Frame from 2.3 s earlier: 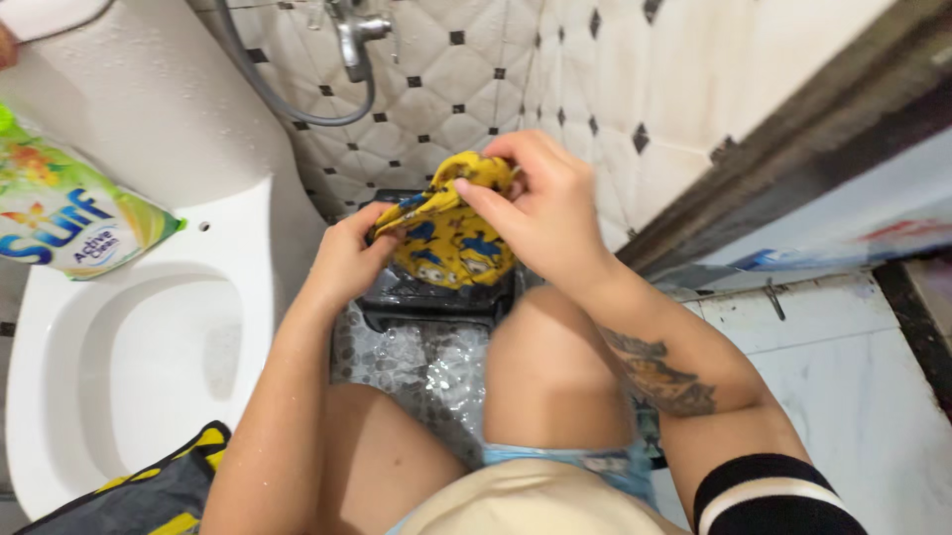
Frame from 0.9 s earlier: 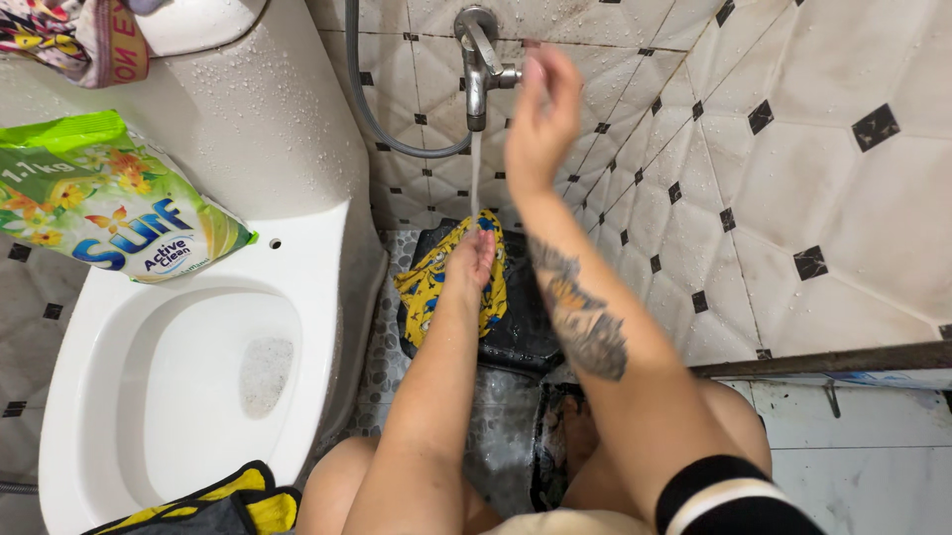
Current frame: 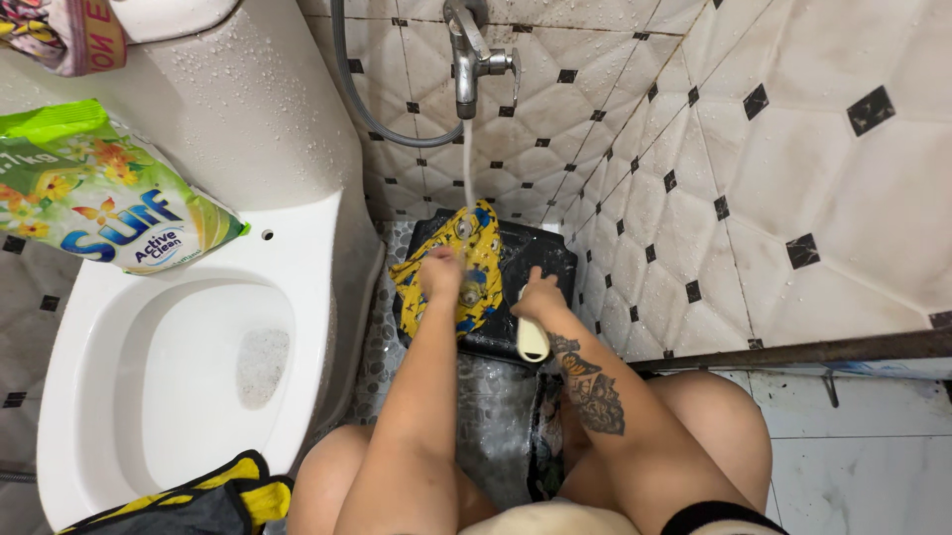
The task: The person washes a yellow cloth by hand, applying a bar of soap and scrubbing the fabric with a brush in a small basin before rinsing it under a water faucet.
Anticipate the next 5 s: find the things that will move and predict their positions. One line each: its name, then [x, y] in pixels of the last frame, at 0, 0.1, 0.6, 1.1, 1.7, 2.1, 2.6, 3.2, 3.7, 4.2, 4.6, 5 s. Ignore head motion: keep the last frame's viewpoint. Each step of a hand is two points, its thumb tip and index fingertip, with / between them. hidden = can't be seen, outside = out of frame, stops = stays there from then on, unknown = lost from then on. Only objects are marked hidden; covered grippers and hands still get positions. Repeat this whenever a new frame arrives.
yellow cartoon-print cloth: [464, 267] [460, 274] [453, 246] [429, 171] [471, 287] stops
green Surf detergent bag: [104, 193] [104, 193] [104, 193] [104, 193] [104, 193] [104, 193] [104, 193] [128, 193] [424, 160] [566, 243] [615, 239] [561, 242]
left hand: [459, 259]/[441, 249] [436, 285]/[403, 276] [478, 181]/[472, 187] [323, 106]/[318, 86] [444, 232]/[448, 222] [457, 213]/[466, 213] [471, 231]/[469, 226] [138, 229]/[127, 224] [401, 207]/[406, 191] [503, 260]/[527, 229] [570, 251]/[585, 230] [506, 270]/[533, 234]
right hand: [516, 316]/[538, 275] [508, 315]/[532, 279] [445, 304]/[481, 249] [539, 183]/[534, 163] [457, 229]/[448, 228] [514, 80]/[512, 67] [421, 134]/[429, 112] [316, 271]/[310, 264] [493, 239]/[496, 197] [611, 275]/[622, 255] [646, 282]/[695, 269] [611, 274]/[630, 258]

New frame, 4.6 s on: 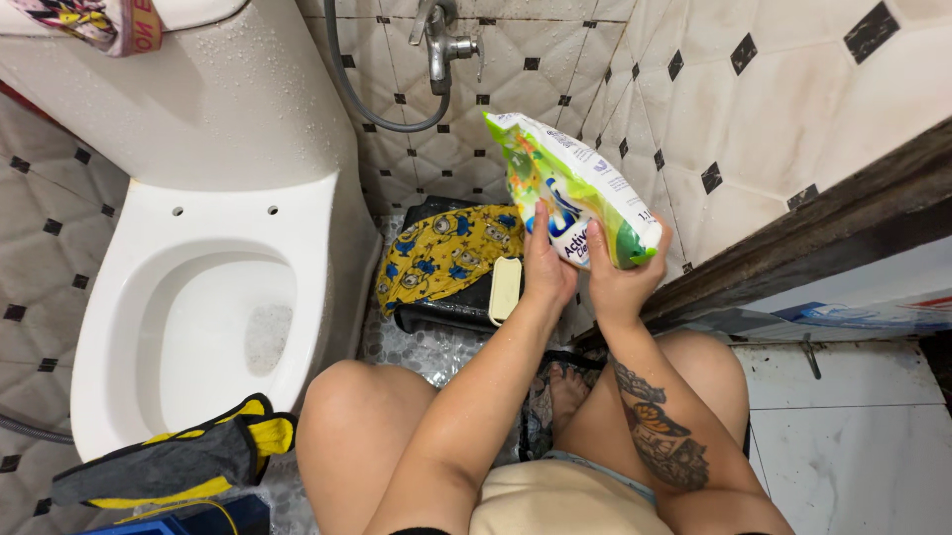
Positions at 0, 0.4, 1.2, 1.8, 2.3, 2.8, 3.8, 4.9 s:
yellow cartoon-print cloth: [454, 250] [454, 250] [454, 250] [454, 250] [454, 250] [456, 247] [434, 240] [446, 266]
green Surf detergent bag: [570, 193] [522, 199] [592, 156] [305, 127] [226, 166] [217, 164] stops
cream scrub brush: [504, 290] [504, 290] [504, 290] [504, 290] [504, 290] [497, 239] [468, 231] [491, 208]
left hand: [533, 209]/[548, 193] [475, 226]/[502, 198] [570, 208]/[540, 160] [308, 198]/[296, 180] [261, 211]/[174, 202] [388, 285]/[384, 281] [379, 285]/[376, 293] [384, 323]/[387, 327]
right hand: [590, 223]/[633, 210] [561, 218]/[580, 206] [577, 233]/[538, 218] [397, 203]/[392, 176] [378, 248]/[383, 215] [497, 272]/[509, 239] [491, 266]/[491, 221] [501, 243]/[504, 214]

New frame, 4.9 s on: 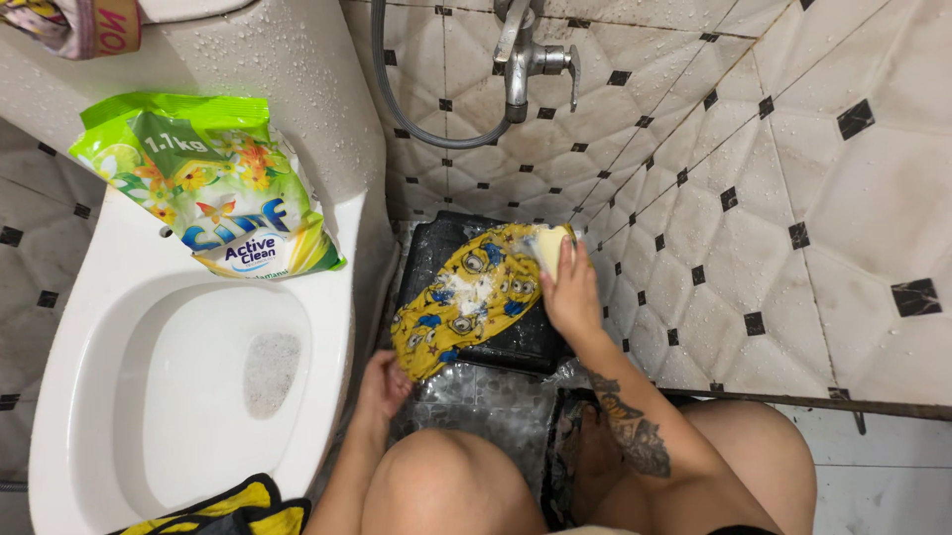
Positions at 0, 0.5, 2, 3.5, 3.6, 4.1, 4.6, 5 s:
yellow cartoon-print cloth: [476, 294] [471, 295] [494, 291] [472, 282] [470, 253] [485, 308] [459, 320] [464, 315]
cream scrub brush: [552, 250] [493, 282] [432, 310] [562, 228] [603, 195] [547, 272] [479, 276] [494, 257]
left hand: [398, 349]/[399, 351] [377, 338]/[402, 328] [379, 345]/[406, 337] [380, 276]/[414, 260] [339, 268]/[382, 244] [413, 345]/[424, 346] [381, 332]/[408, 324] [373, 335]/[403, 326]
right hand: [545, 277]/[553, 244] [497, 308]/[484, 291] [484, 291]/[513, 279] [548, 257]/[573, 231] [580, 220]/[606, 204] [531, 300]/[537, 273] [479, 299]/[507, 284] [477, 279]/[508, 274]

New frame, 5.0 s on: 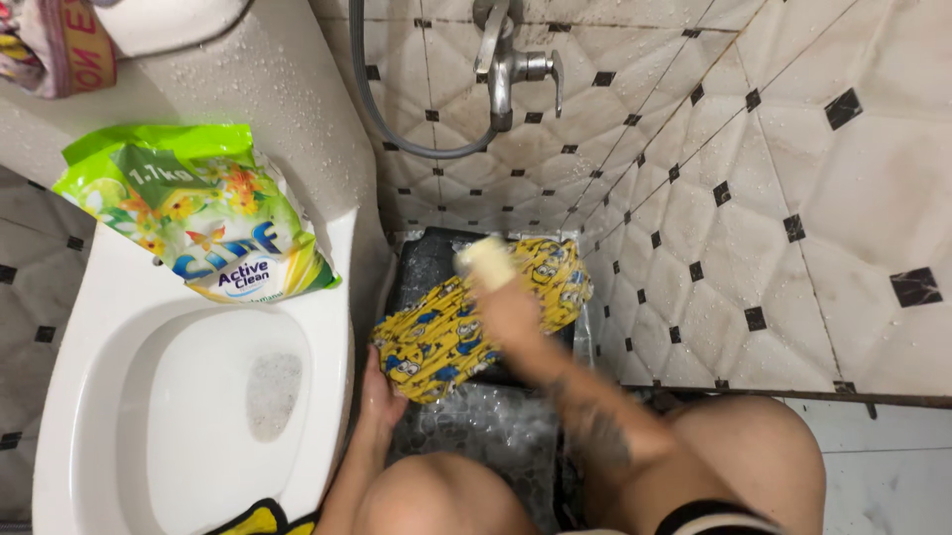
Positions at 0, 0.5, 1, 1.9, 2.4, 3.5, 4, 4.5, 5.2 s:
yellow cartoon-print cloth: [461, 324] [489, 304] [480, 308] [465, 319] [464, 287] [442, 320] [491, 292] [487, 301] [480, 309]
cream scrub brush: [486, 265] [417, 346] [447, 348] [478, 301] [538, 300] [471, 292] [429, 330] [458, 335] [543, 263]
left hand: [373, 349]/[402, 337] [374, 342]/[402, 333] [370, 357]/[392, 343] [372, 361]/[394, 350] [395, 273]/[429, 257] [375, 347]/[397, 337] [399, 348]/[425, 340] [403, 351]/[426, 346] [429, 329]/[449, 323]
right hand: [473, 286]/[504, 278] [469, 339]/[467, 307] [466, 343]/[496, 327] [486, 338]/[489, 328] [568, 323]/[532, 290] [464, 326]/[499, 306] [470, 322]/[494, 290] [461, 350]/[493, 327] [553, 277]/[541, 240]

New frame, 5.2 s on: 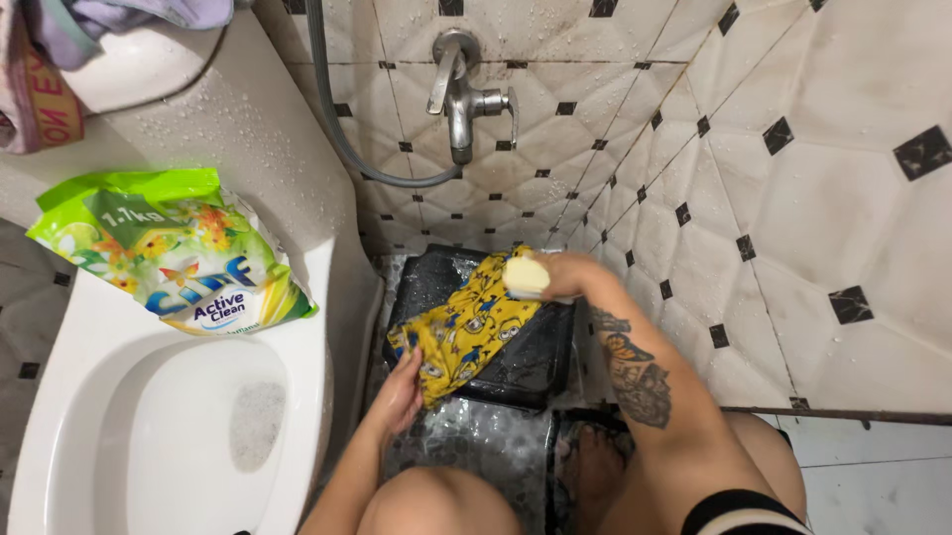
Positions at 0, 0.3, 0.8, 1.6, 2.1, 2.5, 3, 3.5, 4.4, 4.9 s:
yellow cartoon-print cloth: [464, 324] [442, 272] [457, 337] [372, 308] [402, 296] [447, 320] [446, 324] [471, 317] [466, 320] [456, 327]
cream scrub brush: [525, 276] [520, 270] [548, 375] [496, 298] [536, 273] [512, 282] [525, 259] [421, 332] [383, 361] [425, 360]
left hand: [413, 345]/[434, 339] [398, 257]/[427, 255] [403, 377]/[409, 381] [250, 351]/[302, 276] [270, 316]/[298, 291] [406, 368]/[416, 381] [366, 359]/[394, 349] [375, 367]/[398, 359] [367, 367]/[370, 358] [358, 377]/[378, 366]
right hand: [535, 290]/[523, 254] [546, 294]/[520, 263] [565, 404]/[566, 378] [510, 324]/[495, 291] [530, 292]/[547, 256] [499, 313]/[486, 288] [526, 288]/[515, 257] [423, 364]/[464, 331] [412, 365]/[441, 355] [439, 391]/[419, 368]

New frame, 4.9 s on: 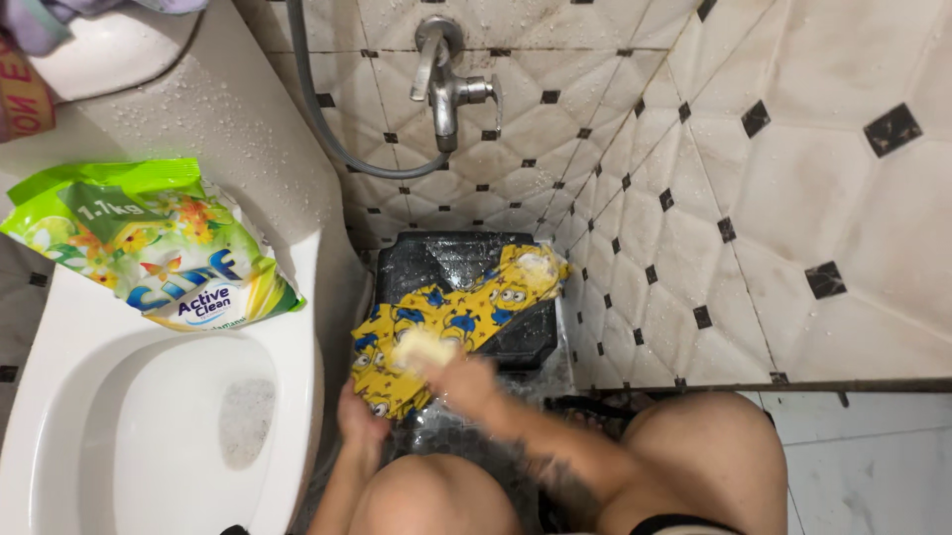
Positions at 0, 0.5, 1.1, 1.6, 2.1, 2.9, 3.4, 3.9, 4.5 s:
yellow cartoon-print cloth: [454, 320] [483, 258] [433, 287] [414, 261] [398, 296] [443, 304] [444, 310] [471, 297] [453, 311]
cream scrub brush: [424, 352] [592, 232] [502, 303] [560, 255] [524, 266] [523, 231] [536, 235] [442, 298] [506, 259]
left hand: [357, 372]/[377, 360] [391, 206]/[444, 188] [325, 245]/[401, 220] [294, 252]/[317, 244] [323, 305]/[325, 284] [356, 353]/[380, 343] [355, 357]/[381, 347] [361, 357]/[388, 348] [359, 370]/[378, 357]
right hand: [439, 382]/[418, 360] [586, 244]/[582, 226] [513, 321]/[503, 299] [566, 272]/[562, 254] [535, 292]/[542, 260] [503, 276]/[513, 255] [505, 281]/[509, 265] [465, 319]/[488, 294] [509, 281]/[494, 260]

